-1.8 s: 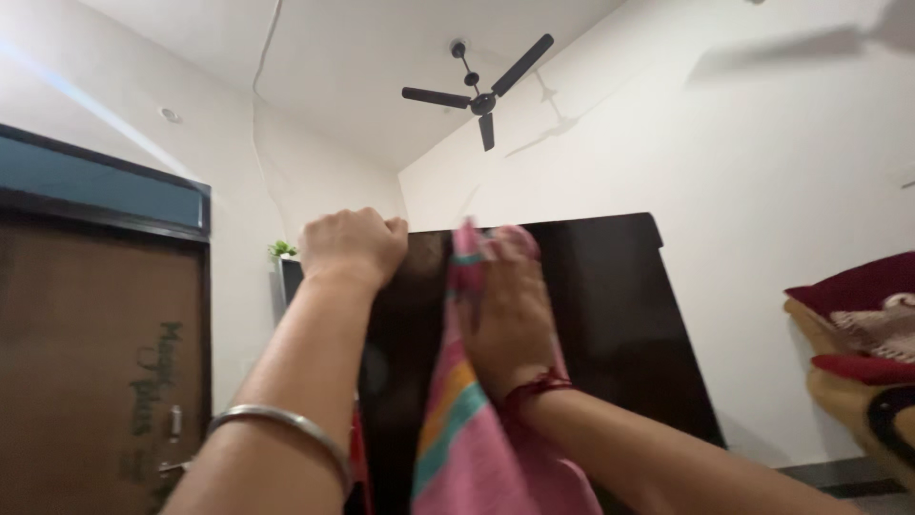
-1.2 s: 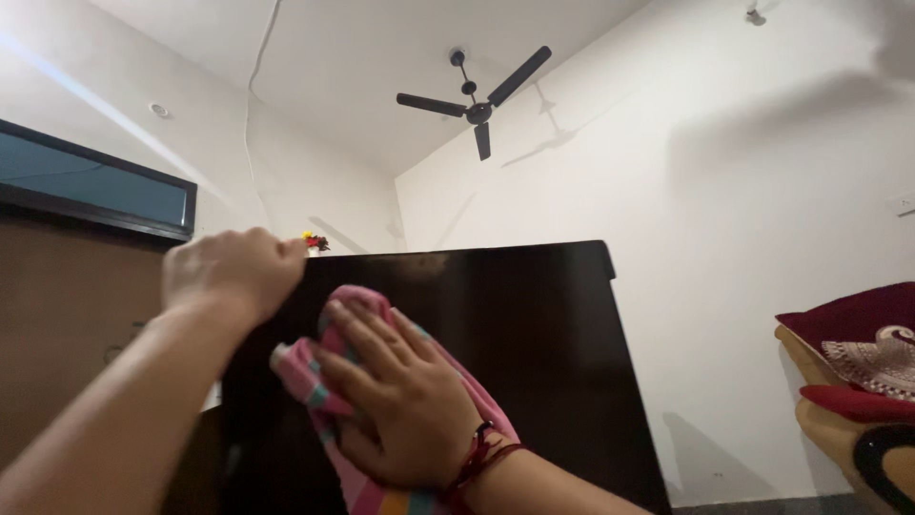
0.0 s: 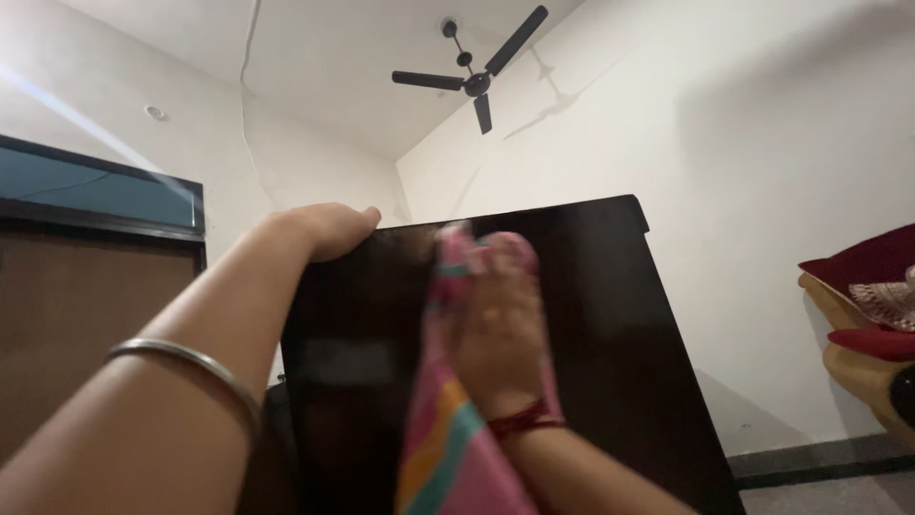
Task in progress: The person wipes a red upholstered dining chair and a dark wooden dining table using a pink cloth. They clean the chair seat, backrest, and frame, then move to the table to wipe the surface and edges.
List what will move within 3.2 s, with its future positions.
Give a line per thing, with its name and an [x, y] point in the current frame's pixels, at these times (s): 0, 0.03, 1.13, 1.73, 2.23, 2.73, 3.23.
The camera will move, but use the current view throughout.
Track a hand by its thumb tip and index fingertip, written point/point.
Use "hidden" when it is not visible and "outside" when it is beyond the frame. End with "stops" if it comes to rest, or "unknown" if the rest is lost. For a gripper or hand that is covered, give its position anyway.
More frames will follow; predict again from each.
pink striped cloth: [465, 386] [447, 387] [486, 409] [584, 385] [427, 373] [389, 367] [491, 354]
left hand: [375, 214]/[353, 229] [370, 214]/[344, 226] [317, 211]/[299, 237] [328, 216]/[305, 242] [322, 214]/[334, 268] [313, 224]/[326, 266] [294, 230]/[291, 266]
right hand: [449, 310]/[480, 253] [419, 319]/[450, 257] [426, 357]/[415, 290] [573, 277]/[603, 244] [398, 292]/[425, 234] [347, 388]/[316, 322] [437, 334]/[424, 273]

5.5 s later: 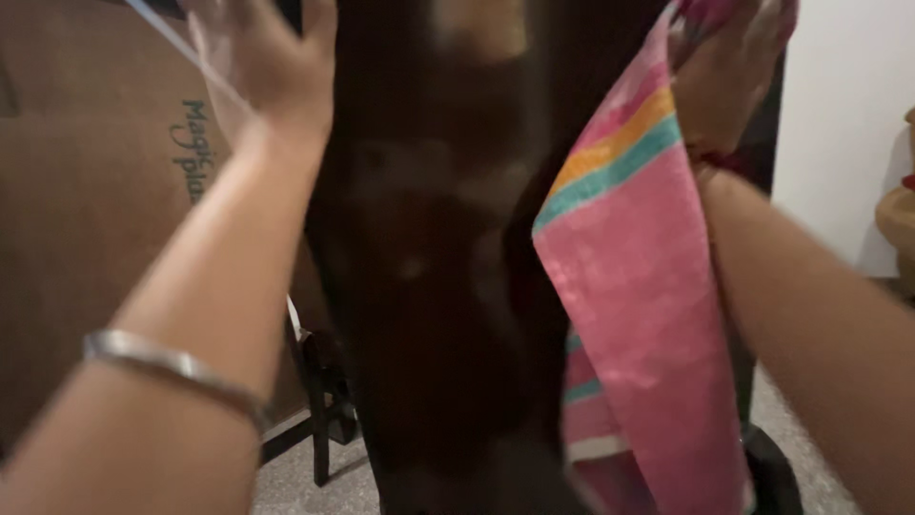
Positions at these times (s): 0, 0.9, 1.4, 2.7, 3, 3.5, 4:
pink striped cloth: [650, 250] [424, 361] [614, 329] [595, 502] outside outside [656, 477]
left hand: outside [305, 214]/[329, 213] [285, 196]/[299, 280] [330, 427]/[308, 465] [376, 426]/[318, 447] [405, 447]/[318, 460] [422, 458]/[324, 469]
right hand: [675, 45]/[709, 41] [333, 288]/[314, 199] [547, 204]/[565, 121] [598, 391]/[649, 348] [570, 395]/[630, 355] outside/[468, 504] [656, 352]/[717, 302]

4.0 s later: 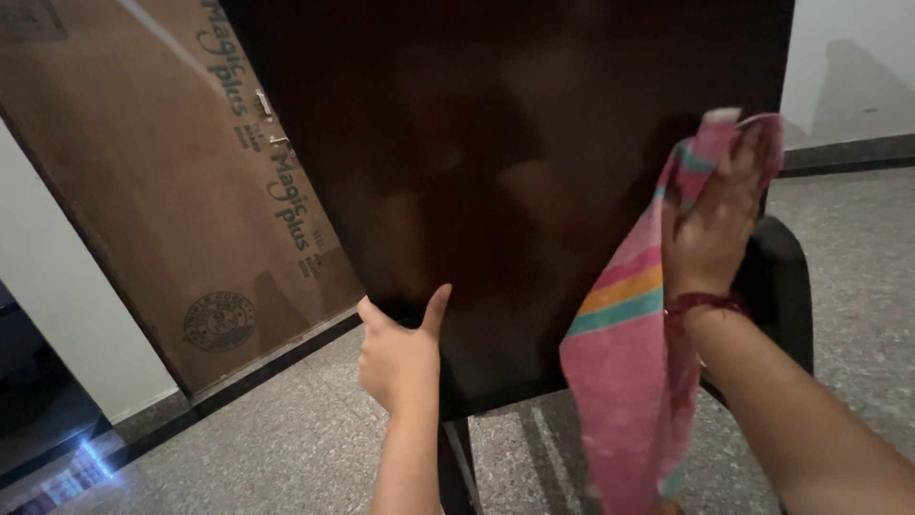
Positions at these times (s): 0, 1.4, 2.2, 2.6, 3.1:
pink striped cloth: [650, 300] [588, 316] [536, 379] [622, 338] [482, 296]
left hand: [451, 291]/[373, 306] [401, 278]/[360, 299] [397, 298]/[360, 316] [382, 291]/[352, 322] [291, 329]/[359, 293]
right hand: [662, 195]/[727, 138] [590, 226]/[629, 173] [503, 423]/[475, 371] [621, 268]/[671, 217] [414, 204]/[429, 116]

